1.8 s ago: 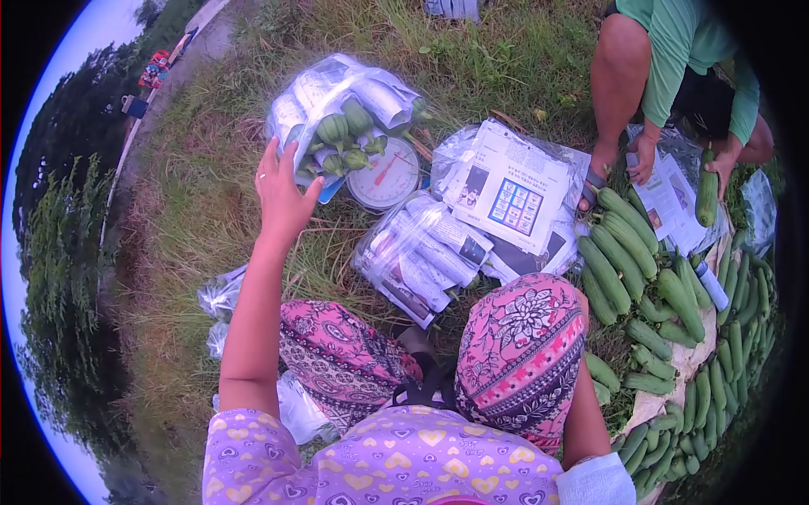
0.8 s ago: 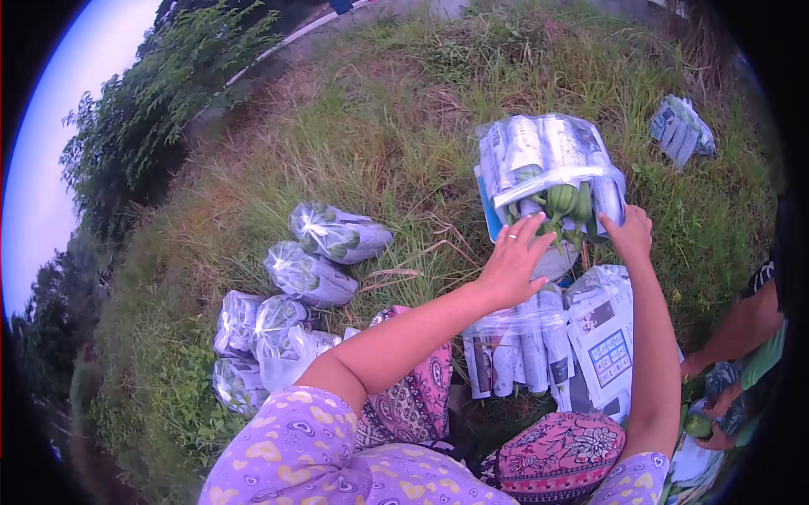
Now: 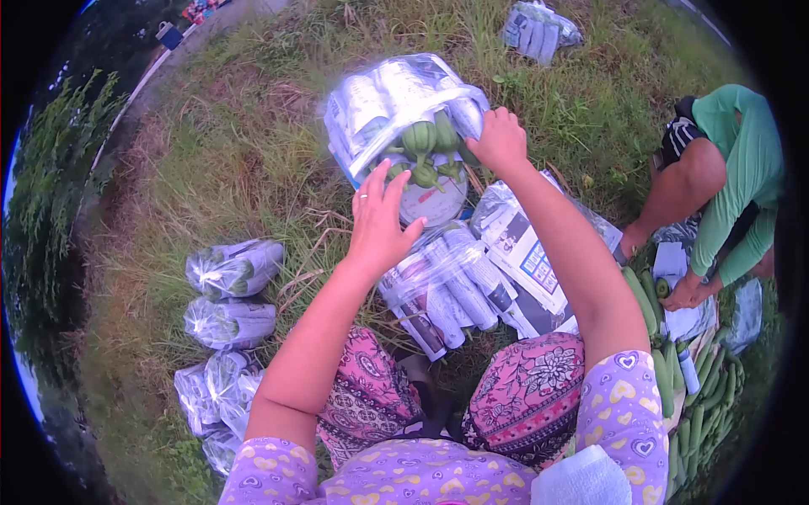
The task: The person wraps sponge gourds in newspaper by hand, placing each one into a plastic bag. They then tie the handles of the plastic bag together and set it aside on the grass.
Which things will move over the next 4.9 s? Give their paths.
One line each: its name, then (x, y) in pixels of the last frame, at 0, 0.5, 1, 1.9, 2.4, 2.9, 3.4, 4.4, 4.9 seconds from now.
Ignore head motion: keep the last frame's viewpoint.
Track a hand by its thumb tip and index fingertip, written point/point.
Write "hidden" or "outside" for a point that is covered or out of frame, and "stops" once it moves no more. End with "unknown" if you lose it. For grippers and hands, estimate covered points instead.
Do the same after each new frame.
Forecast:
slim newspaper-wrapped gourd: (465, 117) (477, 123) (471, 126) (471, 126) (468, 118) (468, 120) (490, 155) (552, 278) (558, 280)
left hand: (418, 221)/(404, 173) (419, 222)/(418, 182) (430, 222)/(432, 183) (419, 214)/(403, 166) (402, 201)/(379, 155) (403, 204)/(381, 159) (413, 207)/(393, 160) (425, 200)/(404, 155) (441, 117)/(435, 87)
right hand: (472, 141)/(489, 121) (502, 167)/(515, 144) (580, 408)/(590, 401) (572, 264)/(578, 245) (472, 144)/(492, 121) (469, 148)/(490, 125) (502, 199)/(518, 183) (566, 286)/(583, 266) (533, 183)/(545, 179)

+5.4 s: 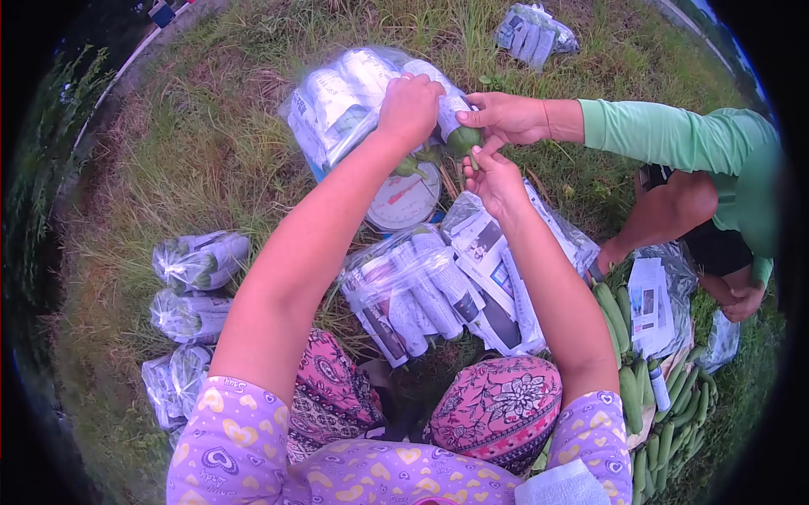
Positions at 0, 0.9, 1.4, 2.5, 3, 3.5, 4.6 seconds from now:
clear plastic bag of wrapped gourds: (358, 111) (381, 118) (378, 118) (388, 115) (405, 111) (408, 110) (418, 111)
thick gourd with dark newspaper wrap: (447, 111) (464, 94) (486, 75) (495, 104) stops
left hand: (436, 96)/(440, 94) (416, 32)/(395, 31) (389, 43)/(371, 60) (448, 71)/(440, 61) (470, 80)/(466, 76) (459, 103)/(453, 82) (404, 153)/(391, 111)
right hand: (471, 146)/(471, 151) (478, 126)/(470, 144) (471, 130)/(492, 108) (454, 146)/(470, 104) (454, 124)/(467, 93) (481, 147)/(495, 119) (631, 279)/(631, 270)

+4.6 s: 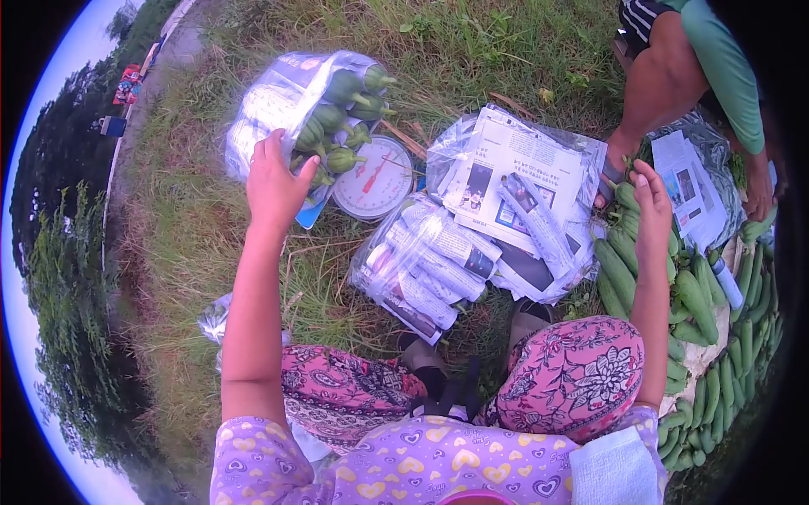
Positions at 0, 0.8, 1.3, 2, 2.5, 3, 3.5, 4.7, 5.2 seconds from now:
clear plastic bag of wrapped gourds: (303, 116) (256, 150) (280, 174) (453, 405) (480, 408) (489, 382) (492, 417) (504, 385) (508, 377)
thick gourd with dark newspaper wrap: (322, 81) (248, 111) (236, 162) hidden hidden hidden hidden hidden hidden
left hand: (313, 160)/(281, 132) (291, 129)/(286, 132) (269, 179)/(280, 187) (406, 418)/(409, 426) (432, 394)/(428, 400) (454, 367)/(447, 375) (460, 418)/(458, 421) (473, 395)/(467, 398) (493, 340)/(469, 312)
right hand: (640, 175)/(637, 163) (379, 169)/(372, 169) (358, 177)/(335, 173) (554, 368)/(541, 358) (539, 386)/(538, 387) (530, 357)/(527, 355) (543, 394)/(546, 387) (528, 383)/(535, 364) (548, 391)/(550, 375)

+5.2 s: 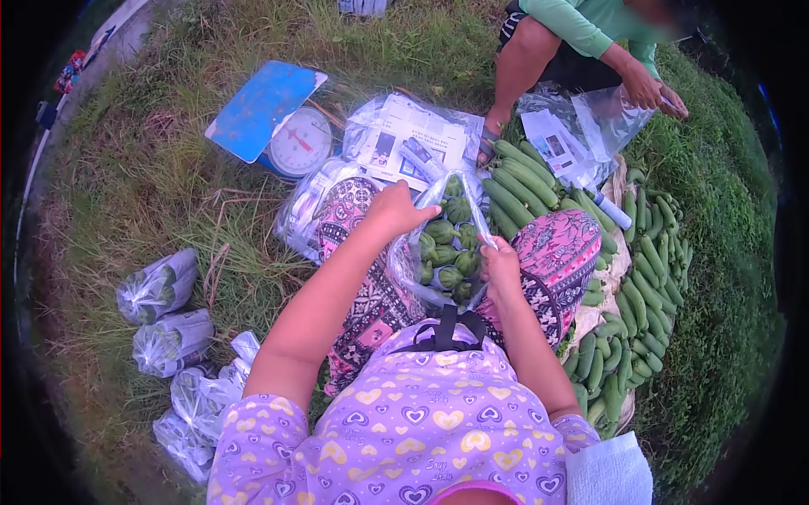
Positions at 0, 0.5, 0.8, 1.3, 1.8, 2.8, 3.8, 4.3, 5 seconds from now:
clear plastic bag of wrapped gourds: (445, 244) (443, 242) (440, 241) (431, 248) (426, 245) (439, 239) (434, 231) (428, 228) (424, 231)
left hand: (426, 207)/(402, 195) (416, 198)/(412, 194) (401, 233)/(391, 233) (384, 233)/(377, 232) (368, 231)/(355, 233) (446, 187)/(458, 212) (463, 227)/(462, 221) (462, 207)/(457, 207) (473, 223)/(466, 226)
right hand: (482, 247)/(478, 236) (486, 245)/(483, 235) (476, 241)/(471, 235) (493, 237)/(493, 235) (515, 232)/(512, 228) (478, 208)/(469, 199) (471, 194)/(470, 195) (471, 180)/(463, 179) (464, 194)/(469, 172)

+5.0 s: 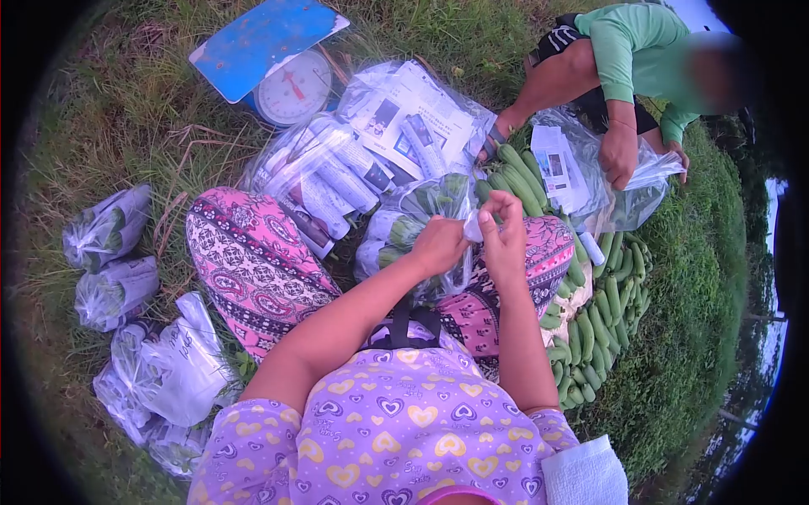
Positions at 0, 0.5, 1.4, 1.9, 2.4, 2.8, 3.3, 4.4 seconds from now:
left hand: (470, 239)/(461, 239) (453, 219)/(451, 222) (447, 206)/(451, 226) (446, 208)/(456, 219) (436, 237)/(442, 230) (448, 228)/(448, 225) (448, 230)/(451, 226) (447, 272)/(449, 268)
right hand: (477, 214)/(489, 190) (445, 241)/(454, 197) (461, 229)/(462, 225) (455, 235)/(454, 212) (456, 234)/(454, 225) (466, 216)/(455, 223) (457, 214)/(455, 218) (465, 187)/(466, 185)

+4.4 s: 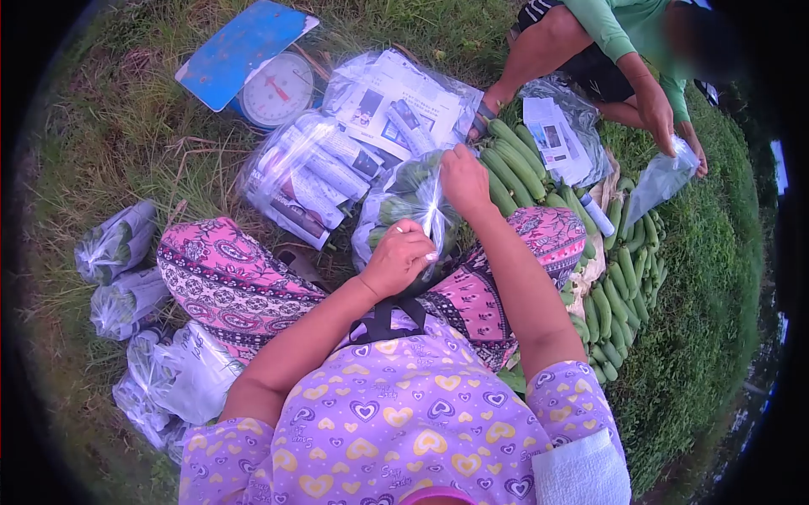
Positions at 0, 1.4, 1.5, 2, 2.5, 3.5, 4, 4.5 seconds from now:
clear plastic bag of wrapped gourds: (407, 215) (397, 212) (395, 213) (392, 219) (402, 220) (419, 229) (418, 228) (411, 229)
left hand: (431, 256)/(433, 253) (431, 264)/(419, 263) (426, 266)/(413, 267) (413, 273)/(397, 277) (387, 237)/(375, 251) (384, 197)/(415, 187) (420, 193)/(429, 194) (438, 231)/(438, 223)
right hand: (446, 167)/(448, 165) (432, 134)/(433, 123) (432, 135)/(433, 124) (434, 134)/(433, 127) (466, 160)/(462, 154) (426, 204)/(427, 206) (424, 204)/(422, 205) (440, 182)/(428, 188)

